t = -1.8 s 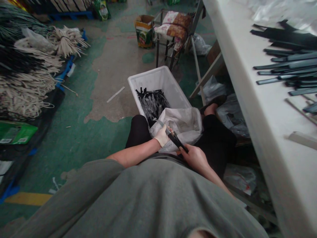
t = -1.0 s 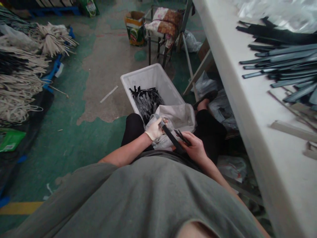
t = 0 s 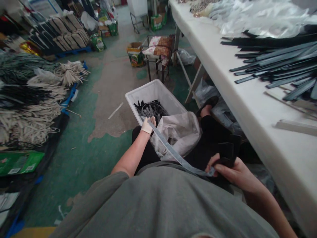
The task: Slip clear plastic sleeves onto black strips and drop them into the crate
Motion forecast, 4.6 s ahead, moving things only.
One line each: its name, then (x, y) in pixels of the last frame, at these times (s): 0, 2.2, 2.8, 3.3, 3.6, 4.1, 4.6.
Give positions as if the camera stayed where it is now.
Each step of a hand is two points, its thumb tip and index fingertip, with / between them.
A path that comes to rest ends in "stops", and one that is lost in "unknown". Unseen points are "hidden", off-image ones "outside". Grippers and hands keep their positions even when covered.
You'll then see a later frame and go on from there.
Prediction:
black strip: (225, 155) (217, 139) (213, 138) (186, 132) (187, 130) (185, 140) (181, 138)
black strip: (227, 155) (218, 140) (213, 139) (187, 131) (188, 129) (187, 139) (184, 137)
black strip: (230, 155) (220, 140) (214, 140) (188, 129) (190, 126) (193, 137) (186, 135)
clear plastic sleeve: hidden hidden hidden (180, 147) (179, 145) (173, 135) (174, 134)
right hand: (212, 163)/(208, 167) (212, 137)/(208, 134) (211, 139)/(208, 137) (179, 139)/(180, 141) (180, 135)/(180, 138) (186, 143)/(182, 153) (180, 142)/(178, 149)

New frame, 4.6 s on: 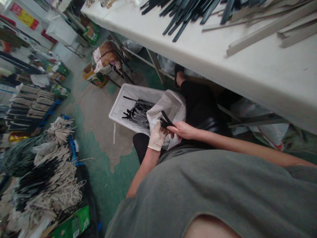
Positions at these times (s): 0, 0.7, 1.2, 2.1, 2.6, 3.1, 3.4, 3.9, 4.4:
black strip: (165, 124) (167, 124) (148, 116) (161, 123) (167, 126) (158, 125) (161, 119) (160, 143) (171, 129)
black strip: (167, 121) (175, 120) (162, 113) (161, 119) (160, 115) (164, 126) (165, 115) (186, 113) (159, 92)
black strip: (167, 118) (176, 117) (164, 109) (160, 117) (160, 112) (166, 126) (166, 112) (190, 106) (163, 87)
clear plastic sleeve: (159, 124) (146, 122) (109, 107) (147, 122) (152, 124) (147, 126) (151, 121) (160, 143) (171, 132)
left hand: (159, 120)/(163, 121) (157, 120)/(160, 121) (130, 113)/(134, 109) (154, 120)/(158, 119) (162, 121)/(166, 120) unknown
right hand: (167, 128)/(169, 134) (174, 126)/(180, 130) (163, 120)/(169, 124) (164, 125)/(171, 129) (160, 121)/(166, 125) (164, 127)/(159, 129) (162, 120)/(161, 121) (181, 123)/(181, 127) (156, 103)/(154, 107)

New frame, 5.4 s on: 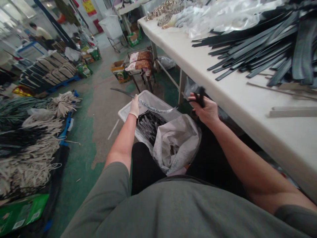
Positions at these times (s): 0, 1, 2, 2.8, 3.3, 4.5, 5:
black strip: (198, 99) (224, 147) (189, 147) (189, 151) (182, 155) (181, 150) (174, 146)
black strip: (202, 97) (228, 148) (191, 143) (190, 146) (190, 148) (186, 146) (182, 143)
clear plastic sleeve: hidden hidden (178, 149) (178, 156) (172, 145) (163, 137) (149, 131)
left hand: (137, 97)/(137, 98) (176, 143)/(176, 142) (174, 144)/(180, 139) (179, 153)/(176, 156) (169, 140)/(171, 142) (173, 141)/(173, 143) (165, 138)/(167, 139)
right hand: (191, 104)/(188, 101) (218, 144)/(213, 145) (181, 152)/(180, 160) (183, 157)/(183, 159) (183, 155)/(183, 167) (185, 155)/(188, 162) (180, 149)/(183, 156)

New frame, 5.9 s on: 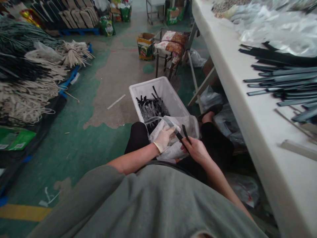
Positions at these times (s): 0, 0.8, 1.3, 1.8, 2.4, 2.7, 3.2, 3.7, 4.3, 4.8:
black strip: (180, 138) (178, 137) (176, 141) (172, 141) (188, 141) (185, 141) (187, 140) (188, 147) (187, 145) (197, 127)
black strip: (186, 134) (183, 147) (217, 156) (222, 132) (189, 132) (204, 132) (193, 135) (240, 136) (207, 127) (230, 126)
clear plastic sleeve: (161, 120) (168, 129) (176, 141) (171, 159) (179, 151) (172, 155) (172, 153) (164, 157) (172, 152) (158, 122)
right hand: (183, 140)/(184, 149) (184, 147)/(178, 141) (200, 156)/(196, 156) (211, 136)/(200, 139) (187, 141)/(185, 143) (196, 138)/(192, 136) (186, 141)/(186, 141) (217, 138)/(217, 135) (195, 133)/(189, 134) (214, 126)/(212, 123)

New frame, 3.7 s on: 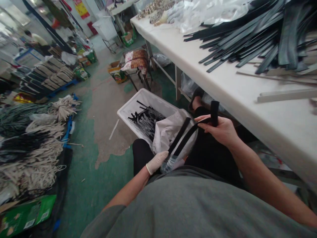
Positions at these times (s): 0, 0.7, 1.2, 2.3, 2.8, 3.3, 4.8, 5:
black strip: (182, 143) (179, 143) (180, 122) hidden hidden hidden hidden hidden
black strip: (214, 113) (186, 118) (204, 107) (220, 122) (196, 126) (190, 132) (179, 142) (178, 141)
clear plastic sleeve: (169, 163) (170, 156) (151, 133) hidden hidden hidden hidden hidden
clear plastic sleeve: hidden hidden hidden hidden (170, 135) (178, 147) (163, 135) (165, 134)
left hand: (169, 152)/(172, 157) (177, 141)/(178, 146) (150, 124)/(152, 128) unknown
right hand: (198, 124)/(198, 121) (177, 130)/(176, 131) (192, 115)/(191, 112) (213, 120)/(206, 123) (190, 129)/(187, 136) (177, 137)/(178, 140) (181, 149)/(183, 159) (179, 147)/(182, 157)

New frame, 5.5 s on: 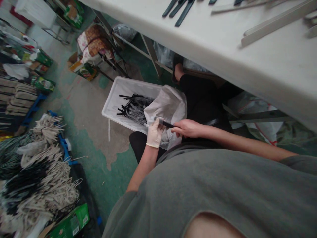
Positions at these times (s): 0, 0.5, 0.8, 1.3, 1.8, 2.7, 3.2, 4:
black strip: (168, 125) (165, 126) (161, 125) (159, 123) (155, 120) (160, 122) (173, 137) (169, 127)
clear plastic sleeve: (155, 122) (145, 124) (146, 125) (139, 126) (143, 126) (147, 124) (173, 137) (173, 136)
left hand: (157, 118)/(158, 120) (155, 122)/(158, 121) (154, 122)/(157, 120) (148, 122)/(151, 119) (152, 121)/(156, 118) (155, 122)/(159, 120) (138, 125)/(145, 120) (165, 122)/(166, 112)
right hand: (173, 129)/(178, 136) (171, 128)/(177, 133) (167, 126)/(174, 130) (164, 124)/(161, 119) (160, 124)/(156, 117) (163, 124)/(158, 126) (193, 120)/(193, 123) (152, 113)/(151, 116)

